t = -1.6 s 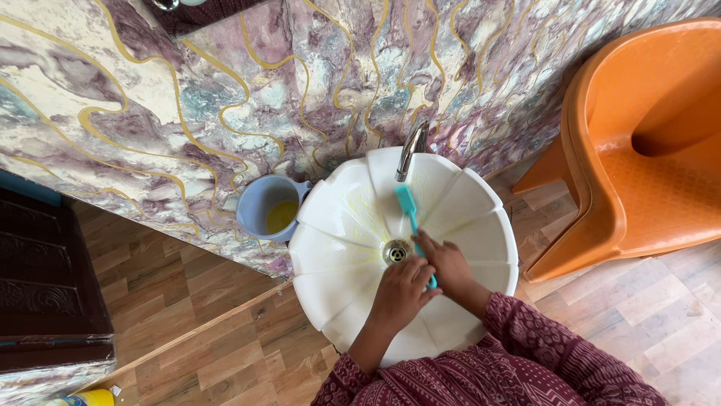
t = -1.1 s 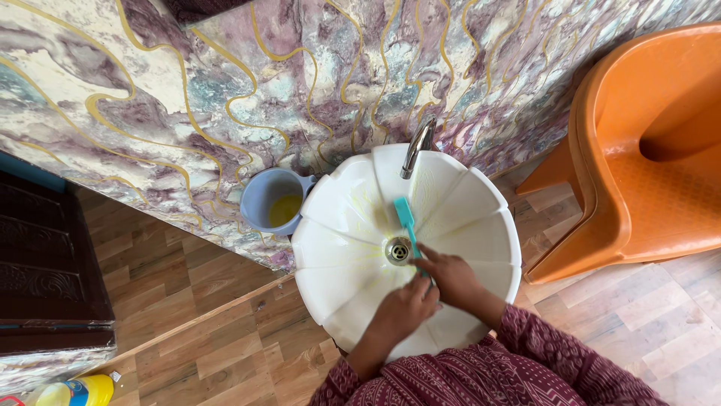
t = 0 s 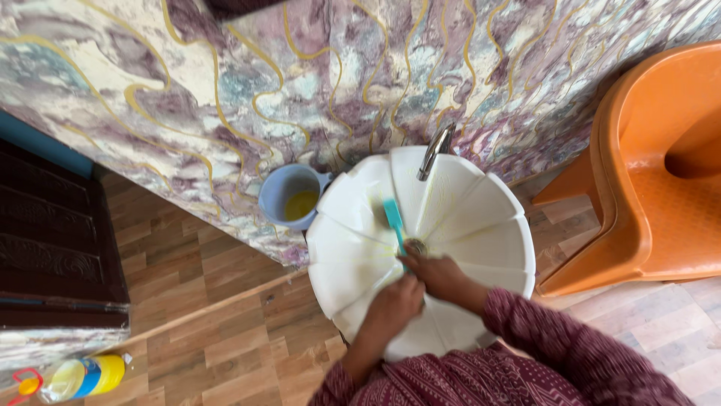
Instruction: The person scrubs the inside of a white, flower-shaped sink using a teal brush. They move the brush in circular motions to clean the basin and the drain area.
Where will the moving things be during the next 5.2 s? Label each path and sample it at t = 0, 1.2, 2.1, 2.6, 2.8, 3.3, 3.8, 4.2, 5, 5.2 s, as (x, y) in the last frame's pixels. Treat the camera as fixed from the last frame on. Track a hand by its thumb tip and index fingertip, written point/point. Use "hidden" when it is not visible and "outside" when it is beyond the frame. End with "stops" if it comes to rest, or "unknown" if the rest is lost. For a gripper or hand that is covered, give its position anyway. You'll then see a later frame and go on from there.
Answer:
teal scrub brush: (400, 241) (393, 236) (393, 229) (395, 218) (393, 231) (401, 246) (384, 204) (392, 204) (398, 247) (401, 250)
left hand: (421, 303)/(416, 294) (412, 277)/(415, 256) (413, 276)/(414, 260) (409, 266)/(409, 253) (410, 267)/(411, 252) (417, 282)/(408, 253) (527, 318)/(531, 304) (553, 365)/(549, 356) (433, 291)/(423, 276) (432, 300)/(424, 287)
right hand: (416, 277)/(399, 255) (405, 257)/(386, 234) (420, 288)/(409, 247) (413, 276)/(400, 237) (412, 283)/(401, 243) (418, 294)/(411, 252) (380, 218)/(373, 208) (393, 202)/(387, 195) (418, 280)/(400, 255) (422, 281)/(401, 259)

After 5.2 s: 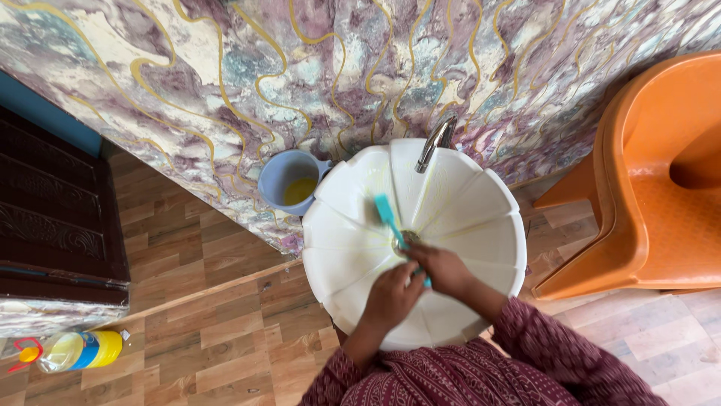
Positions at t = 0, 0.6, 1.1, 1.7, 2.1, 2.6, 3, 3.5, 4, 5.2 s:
teal scrub brush: (400, 239) (400, 231) (391, 254) (373, 259) (384, 255) (378, 245) (378, 244) (363, 241) (366, 235) (382, 243)
left hand: (428, 290)/(420, 277) (422, 281)/(413, 271) (423, 292)/(412, 282) (414, 295)/(403, 287) (420, 294)/(406, 288) (411, 289)/(398, 280) (409, 292)/(396, 283) (401, 278)/(386, 270) (400, 271)/(387, 263) (407, 290)/(395, 279)
right hand: (420, 271)/(400, 249) (412, 271)/(400, 237) (399, 279)/(393, 252) (388, 283)/(376, 254) (394, 282)/(383, 255) (393, 276)/(372, 250) (391, 277)/(374, 248) (374, 270)/(360, 245) (380, 262)/(368, 239) (394, 271)/(377, 245)

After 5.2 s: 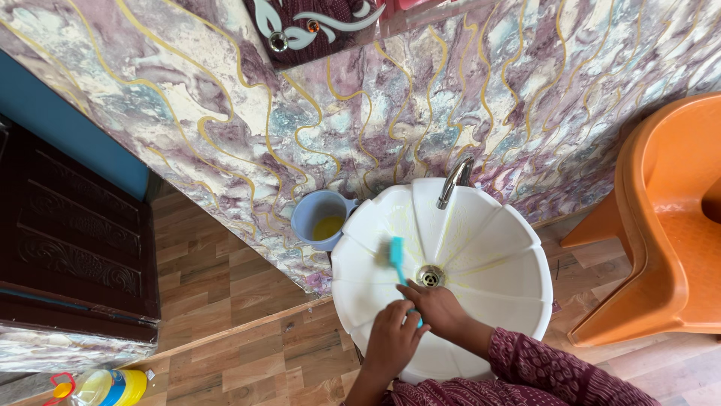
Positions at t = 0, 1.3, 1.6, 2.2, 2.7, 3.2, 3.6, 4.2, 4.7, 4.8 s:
teal scrub brush: (402, 281) (414, 316) (421, 305) (447, 317) (449, 304) (476, 308) (464, 319) (453, 284) (442, 285) (451, 286)
left hand: (429, 327)/(416, 316) (461, 361)/(440, 351) (459, 354)/(446, 342) (466, 371)/(455, 356) (474, 351)/(464, 337) (490, 365)/(487, 346) (485, 370)/(485, 350) (481, 339)/(477, 317) (468, 339)/(465, 312) (469, 342)/(466, 315)
right hand: (415, 310)/(397, 283) (431, 338)/(413, 316) (440, 334)/(422, 308) (455, 343)/(440, 320) (459, 330)/(445, 309) (473, 340)/(465, 315) (467, 346)/(462, 327) (455, 319)/(453, 292) (450, 319)/(441, 294) (451, 317)/(445, 295)

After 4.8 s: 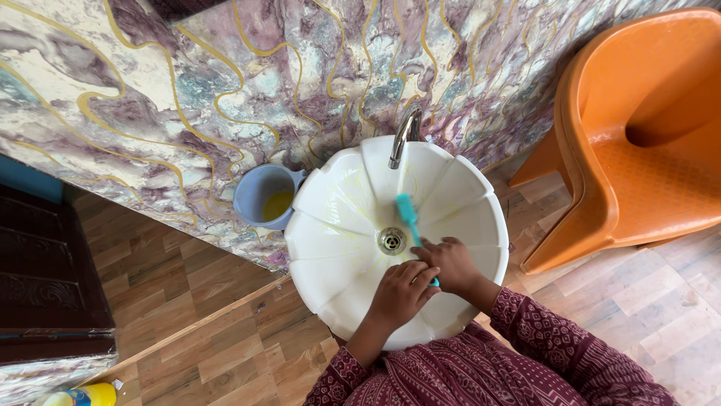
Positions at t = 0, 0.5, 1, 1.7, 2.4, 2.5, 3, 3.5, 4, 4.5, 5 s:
teal scrub brush: (417, 239) (407, 235) (385, 225) (382, 233) (381, 223) (380, 216) (373, 224) (367, 233) (364, 254) (376, 261) (421, 273)
left hand: (439, 291)/(433, 266) (428, 283)/(419, 266) (416, 274)/(410, 259) (410, 272)/(404, 258) (405, 276)/(401, 251) (400, 269)/(396, 245) (400, 272)/(393, 249) (400, 278)/(391, 255) (404, 284)/(396, 263) (411, 295)/(401, 271) (449, 322)/(439, 303)
right hand: (420, 269)/(412, 248) (411, 263)/(404, 243) (401, 259)/(385, 234) (396, 262)/(380, 236) (402, 269)/(386, 238) (402, 267)/(386, 231) (400, 267)/(382, 238) (398, 272)/(379, 245) (397, 285)/(381, 256) (395, 285)/(382, 268) (434, 306)/(425, 287)

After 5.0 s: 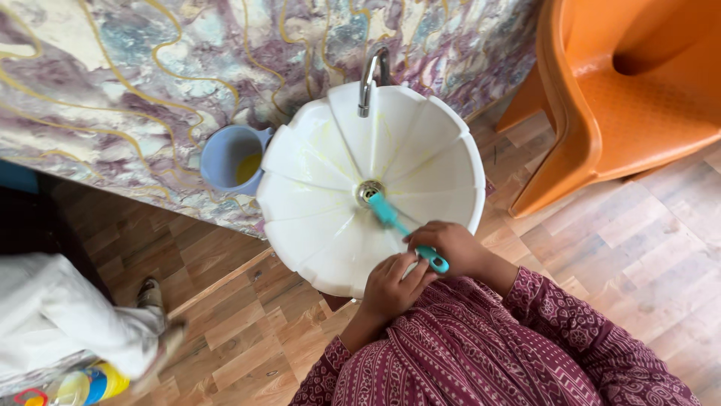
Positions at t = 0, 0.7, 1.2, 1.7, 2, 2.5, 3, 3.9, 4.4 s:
teal scrub brush: (406, 232) (403, 233) (395, 241) (388, 244) (375, 219) (371, 223) (376, 227) (363, 231) (354, 233)
left hand: (435, 278)/(424, 260) (428, 260)/(422, 248) (409, 266)/(406, 254) (383, 240)/(382, 230) (386, 241)/(386, 228) (379, 245)/(379, 233) (372, 251)/(375, 238) (345, 267)/(352, 255) (332, 256)/(339, 246)
right hand: (420, 264)/(410, 246) (409, 253)/(408, 237) (400, 262)/(400, 246) (383, 247)/(393, 241) (373, 234)/(382, 223) (371, 239)/(381, 226) (372, 244)/(382, 231) (352, 255)/(363, 238) (346, 250)/(358, 242)

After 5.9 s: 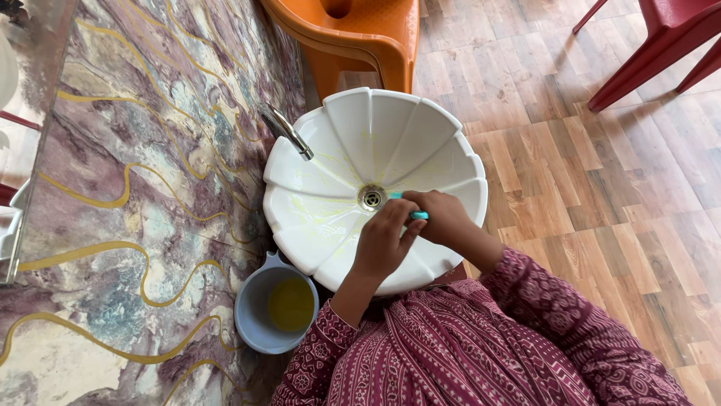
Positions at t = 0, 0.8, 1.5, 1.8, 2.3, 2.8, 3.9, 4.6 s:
teal scrub brush: (407, 206) (423, 213) (423, 208) (409, 192) (418, 202) (426, 216) (376, 204) (394, 235)
left hand: (424, 223)/(414, 210) (439, 220)/(423, 206) (427, 198)/(417, 191) (421, 200)/(412, 191) (424, 201)/(415, 195) (425, 207)/(416, 202) (402, 217)/(392, 213) (420, 259)/(409, 247)
right hand: (407, 221)/(405, 205) (421, 226)/(412, 213) (413, 213)/(413, 202) (405, 211)/(405, 202) (411, 211)/(414, 202) (412, 217)/(410, 207) (383, 224)/(376, 210) (401, 262)/(390, 240)

